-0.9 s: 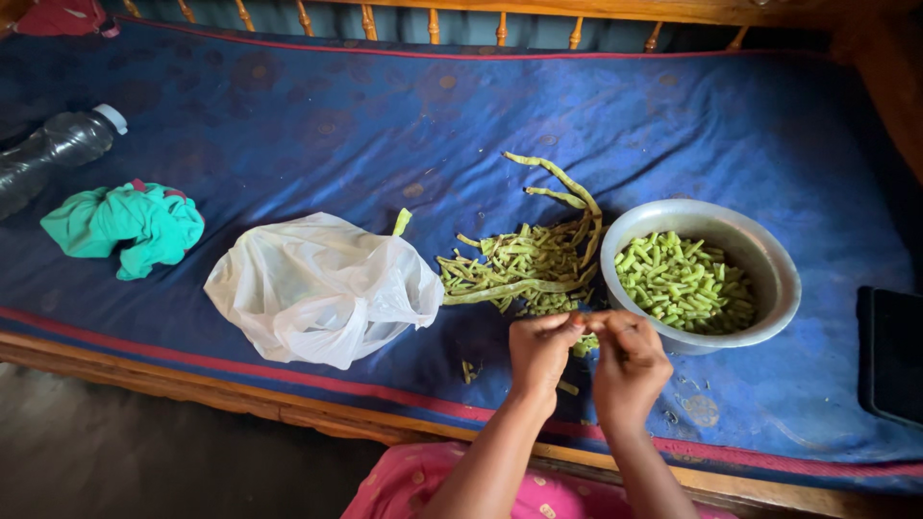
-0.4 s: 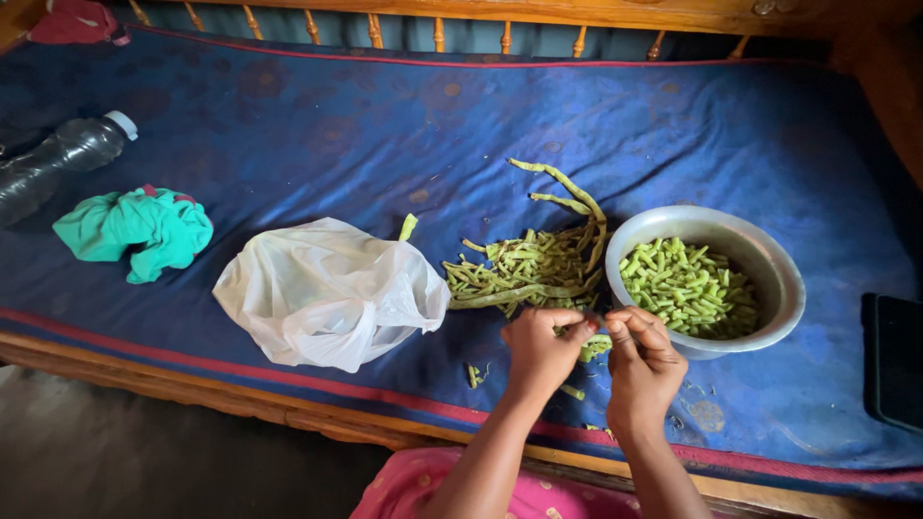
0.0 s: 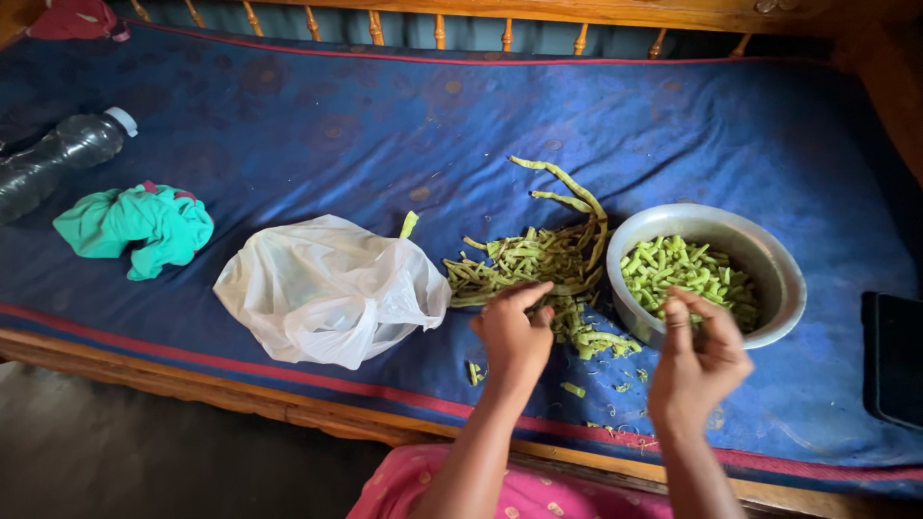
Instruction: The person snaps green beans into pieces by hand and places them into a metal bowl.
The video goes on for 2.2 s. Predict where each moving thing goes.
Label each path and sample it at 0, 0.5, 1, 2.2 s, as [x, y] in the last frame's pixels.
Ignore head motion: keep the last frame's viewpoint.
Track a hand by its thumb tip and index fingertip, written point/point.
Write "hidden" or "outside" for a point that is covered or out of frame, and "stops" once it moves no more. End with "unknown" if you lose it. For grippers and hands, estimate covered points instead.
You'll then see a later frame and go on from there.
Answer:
white plastic bag: [332, 291] [332, 291] [309, 284] [264, 293]
left hand: [547, 314]/[552, 279] [386, 331]/[332, 270] [292, 301]/[280, 311] [269, 369]/[250, 281]
right hand: [668, 301]/[674, 292] [700, 314]/[684, 282] [531, 379]/[505, 370] [353, 313]/[368, 303]

